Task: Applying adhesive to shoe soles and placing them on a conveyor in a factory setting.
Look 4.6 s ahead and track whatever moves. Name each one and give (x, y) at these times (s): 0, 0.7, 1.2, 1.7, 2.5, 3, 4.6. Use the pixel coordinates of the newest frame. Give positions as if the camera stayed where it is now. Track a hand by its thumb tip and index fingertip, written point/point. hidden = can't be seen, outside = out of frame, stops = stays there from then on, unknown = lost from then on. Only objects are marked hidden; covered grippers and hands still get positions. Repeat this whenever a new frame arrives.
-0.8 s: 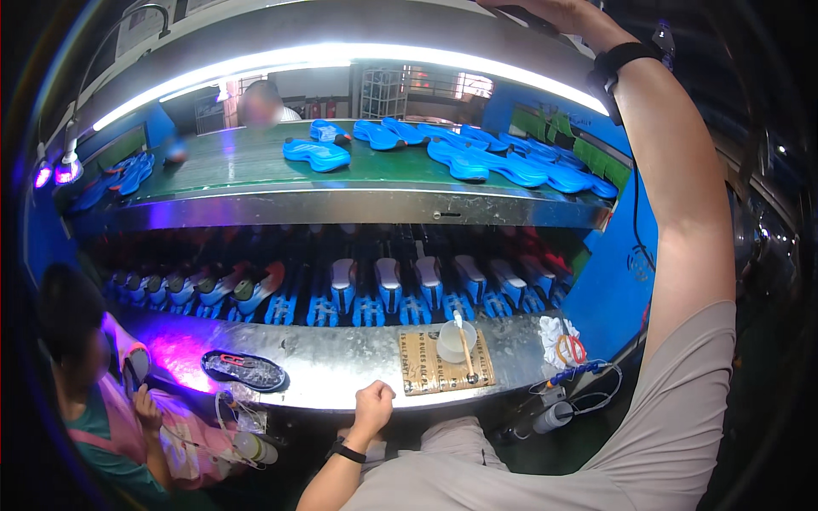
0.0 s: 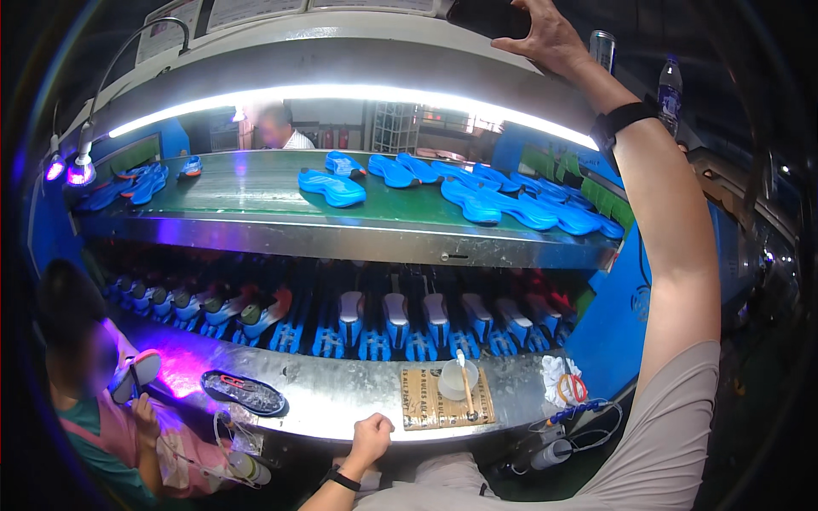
black smartphone: (489, 17) (471, 33) hidden hidden hidden hidden hidden
left hand: (385, 423)/(391, 429) (383, 423)/(389, 431) (380, 425)/(387, 433) (377, 424)/(382, 432) (377, 428)/(383, 441) (426, 490)/(416, 493) unknown
right hand: (497, 39)/outside (495, 44)/(492, 33) (510, 42)/(509, 27) unknown

